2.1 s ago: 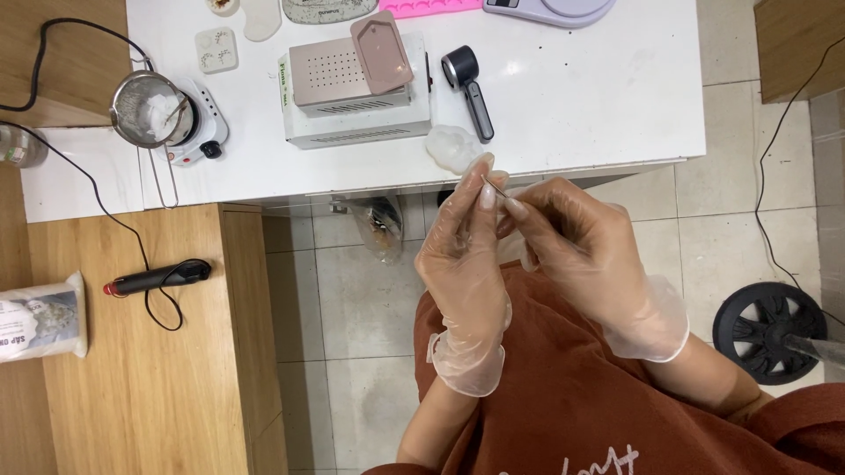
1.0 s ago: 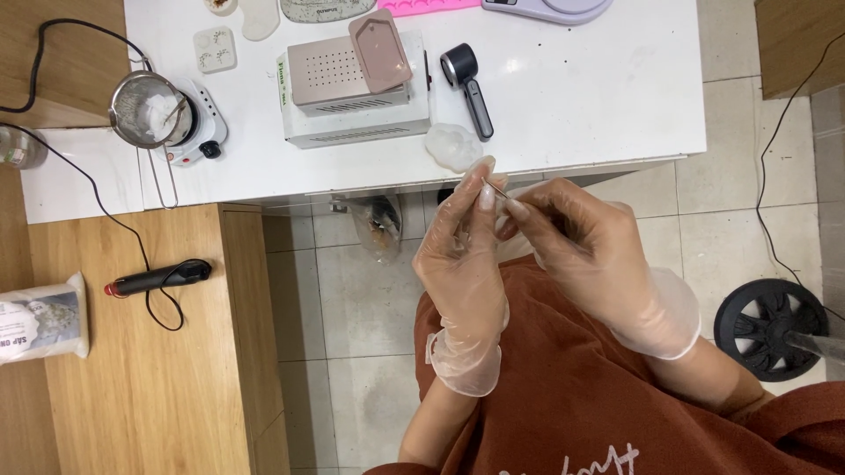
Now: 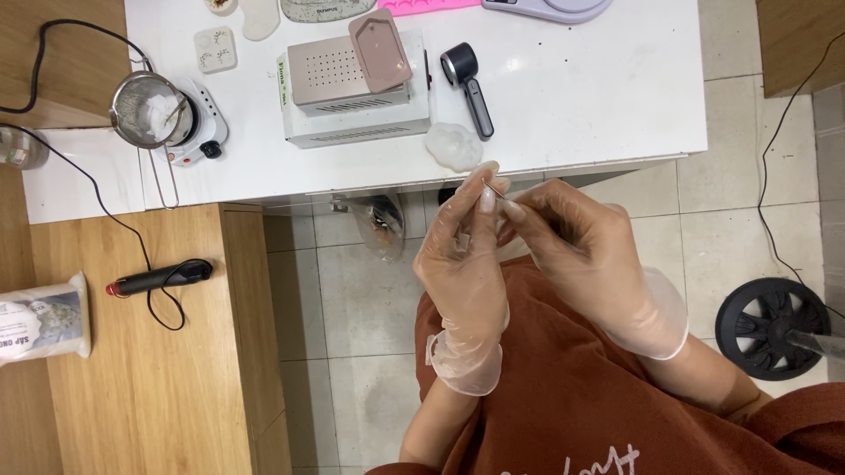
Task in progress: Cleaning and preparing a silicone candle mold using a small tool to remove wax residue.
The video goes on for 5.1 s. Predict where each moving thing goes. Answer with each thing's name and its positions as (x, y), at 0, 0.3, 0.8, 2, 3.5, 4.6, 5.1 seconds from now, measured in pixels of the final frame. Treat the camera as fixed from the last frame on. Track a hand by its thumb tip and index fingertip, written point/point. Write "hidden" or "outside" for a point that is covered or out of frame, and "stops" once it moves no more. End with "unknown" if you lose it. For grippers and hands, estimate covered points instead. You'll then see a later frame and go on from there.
translucent white silicone mold: (453, 145) (453, 145) (453, 145) (453, 145) (453, 160) (457, 94) (508, 172)
awl with wooden handle: (503, 198) (502, 198) (501, 198) (503, 206) (500, 155) (507, 91) (618, 179)
left hand: (491, 199)/(486, 171) (489, 201)/(487, 174) (489, 201)/(487, 174) (484, 202)/(481, 174) (439, 155)/(423, 155) (362, 107)/(378, 99) (374, 151)/(385, 173)
right hand: (509, 216)/(505, 217) (507, 214)/(504, 215) (505, 212)/(500, 216) (511, 223)/(502, 223) (477, 159)/(477, 156) (445, 121)/(483, 93) (493, 193)/(515, 149)

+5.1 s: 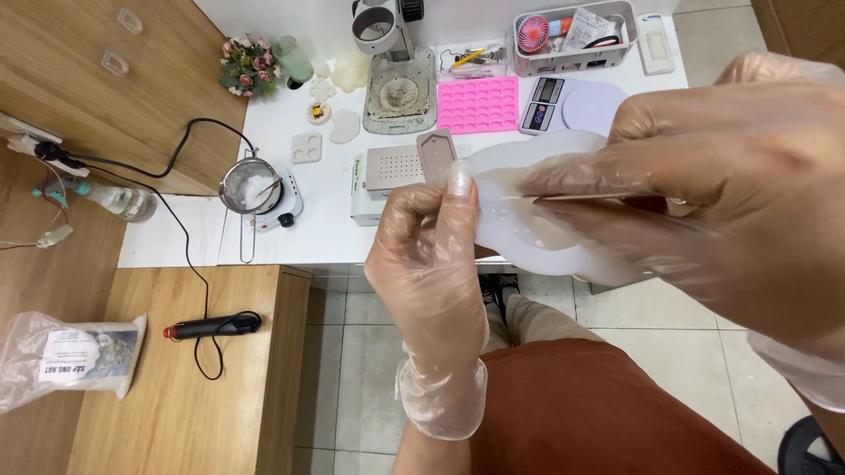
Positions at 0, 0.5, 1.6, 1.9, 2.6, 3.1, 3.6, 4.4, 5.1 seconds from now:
translucent white silicone mold: (548, 205) (559, 218) (595, 237) (595, 237) (596, 237) (593, 235) (590, 240) (564, 223) (492, 265)
awl with wooden handle: (614, 197) (619, 215) (596, 201) (596, 192) (604, 198) (607, 200) (605, 205) (600, 176) (599, 242)
left hand: (464, 188)/(468, 203) (457, 192)/(465, 206) (470, 189)/(475, 209) (477, 186)/(482, 208) (479, 189)/(485, 204) (481, 191)/(489, 201) (484, 191)/(489, 203) (474, 192)/(471, 187) (464, 260)/(463, 270)
right hand: (540, 207)/(553, 181) (548, 214)/(536, 180) (567, 235)/(534, 181) (565, 223)/(536, 180) (565, 231)/(546, 179) (587, 232)/(552, 173) (579, 232)/(551, 184) (550, 207)/(553, 181) (597, 208)/(573, 209)

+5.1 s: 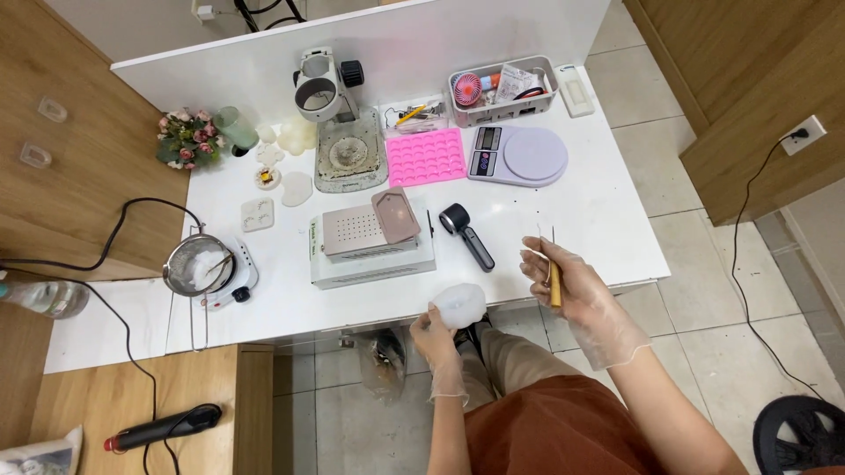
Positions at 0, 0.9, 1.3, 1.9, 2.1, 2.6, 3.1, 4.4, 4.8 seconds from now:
translucent white silicone mold: (458, 305) (472, 312) (472, 325) (479, 320) (482, 318) (490, 313) stops
awl with wooden handle: (554, 274) (455, 124) (437, 145) (489, 168) (536, 201) (571, 209) hidden (509, 279) (523, 258)
candle wick with metal tab: hidden hidden hidden (463, 154) (490, 197) (547, 191) (527, 236) (471, 285) (442, 362)
left hand: (430, 305)/(430, 314) (457, 321)/(436, 312) (464, 323)/(437, 324) (459, 167)/(451, 157) (503, 186)/(500, 183) (527, 192)/(534, 193) (505, 229)/(506, 221) (434, 274)/(439, 275) (410, 352)/(418, 344)
right hand: (546, 242)/(525, 246) (447, 99)/(437, 108) (443, 116)/(428, 123) (477, 145)/(467, 175) (519, 179)/(503, 205) (558, 188)/(551, 214) (571, 220)/(591, 241) (497, 282)/(512, 313) (523, 304)/(511, 317)

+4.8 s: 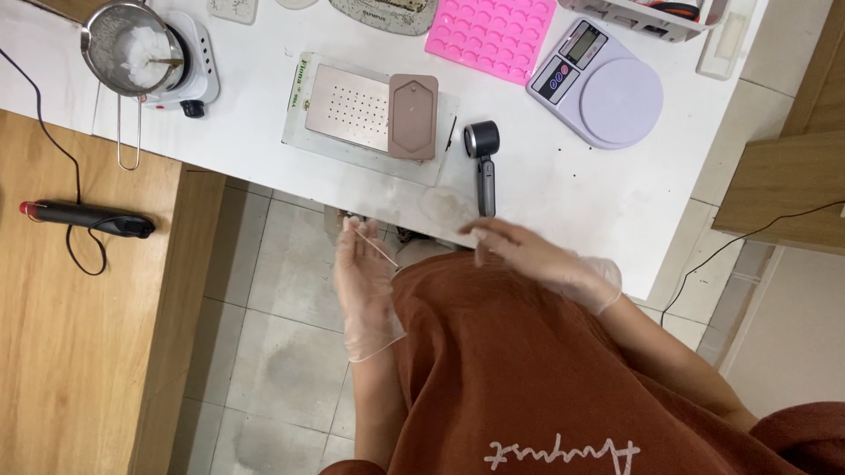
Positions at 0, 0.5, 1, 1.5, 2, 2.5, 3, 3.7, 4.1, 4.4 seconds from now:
translucent white silicone mold: (446, 207) (446, 207) (446, 207) (446, 207) (446, 207) (446, 207) (443, 204) (482, 195) (406, 204) (283, 237)
awl with wooden handle: (510, 180) (535, 148) (546, 161) stops
candle wick with metal tab: (376, 248) (420, 263) (468, 242) (468, 224) (465, 206) (462, 208) (462, 210) (534, 171) (469, 205) (357, 237)
left hand: (348, 228)/(360, 219) (392, 252)/(395, 247) (445, 241)/(450, 237) (440, 196)/(444, 196) (417, 208)/(420, 210) (461, 220)/(468, 229) (459, 220)/(465, 220) (486, 222)/(433, 194) (403, 249)/(343, 172) (309, 304)/(235, 178)
right hand: (478, 236)/(462, 234) (536, 155)/(538, 149) (513, 218)/(505, 201) (476, 226)/(475, 220) (469, 209)/(467, 204) (465, 211)/(467, 206) (459, 216)/(466, 212) (517, 206)/(519, 201) (457, 221)/(455, 208) (358, 253)/(352, 227)

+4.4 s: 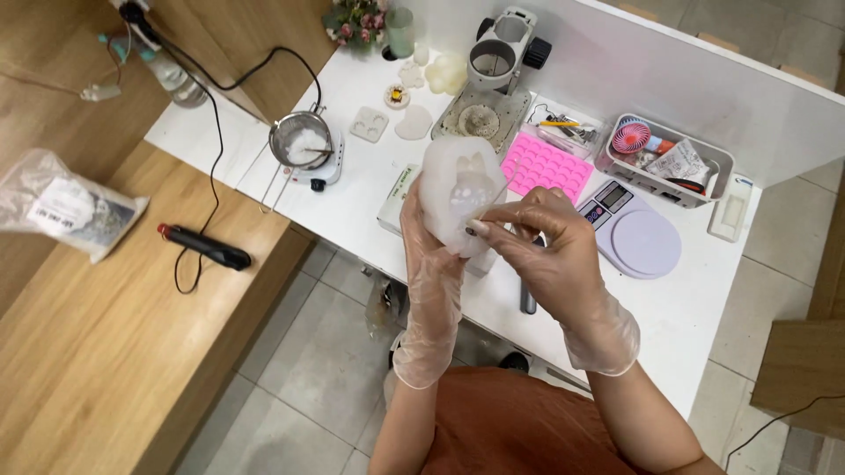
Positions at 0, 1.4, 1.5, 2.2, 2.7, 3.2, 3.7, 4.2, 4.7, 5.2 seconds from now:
translucent white silicone mold: (462, 193) (326, 272) (345, 299) (426, 372) (409, 389) (401, 389) (408, 385) (404, 422) (387, 438) (387, 433)
candle wick with metal tab: (486, 224) (248, 326) (293, 364) (410, 421) (363, 452) (367, 430) (386, 413) (374, 459) outside outside
left hand: (455, 247)/(421, 175) (316, 309)/(301, 246) (324, 345)/(313, 266) (419, 413)/(401, 339) (405, 417)/(390, 343) (396, 427)/(384, 348) (405, 419)/(389, 348) (404, 405)/(384, 339) (393, 462)/(351, 415) (395, 462)/(343, 402)
right hand: (483, 235)/(485, 217) (332, 313)/(364, 289) (351, 336)/(392, 310) (464, 400)/(479, 376) (382, 408)/(426, 328) (387, 390)/(405, 331) (407, 370)/(405, 335) (403, 397)/(402, 360) (402, 412)/(447, 420) (404, 414)/(408, 423)

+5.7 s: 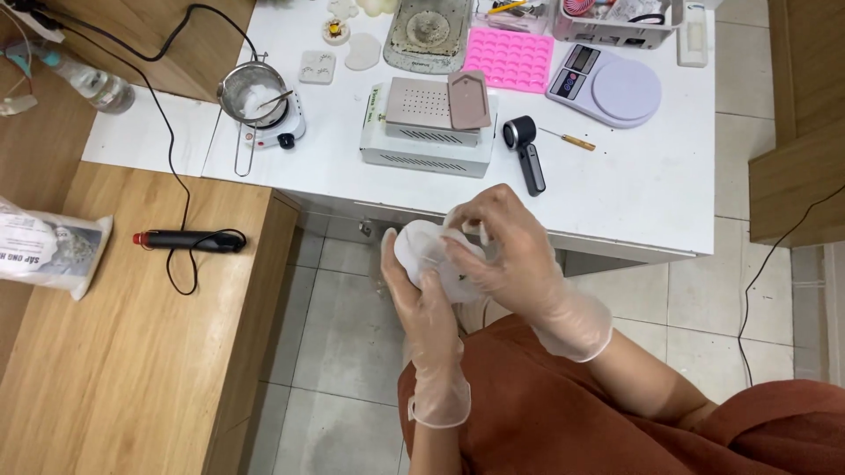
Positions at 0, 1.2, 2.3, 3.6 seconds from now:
translucent white silicone mold: (438, 259) (455, 255) (446, 217) (535, 244)
awl with wooden handle: (572, 140) (572, 140) hidden (743, 309)
candle wick with metal tab: (449, 251) (551, 151) (521, 193) hidden
left hand: (425, 264)/(386, 234) (457, 249)/(433, 230) (503, 235)/(424, 192) (603, 283)/(525, 200)
right hand: (441, 245)/(453, 221) (558, 168)/(562, 170) (607, 98)/(607, 92) (825, 353)/(731, 310)

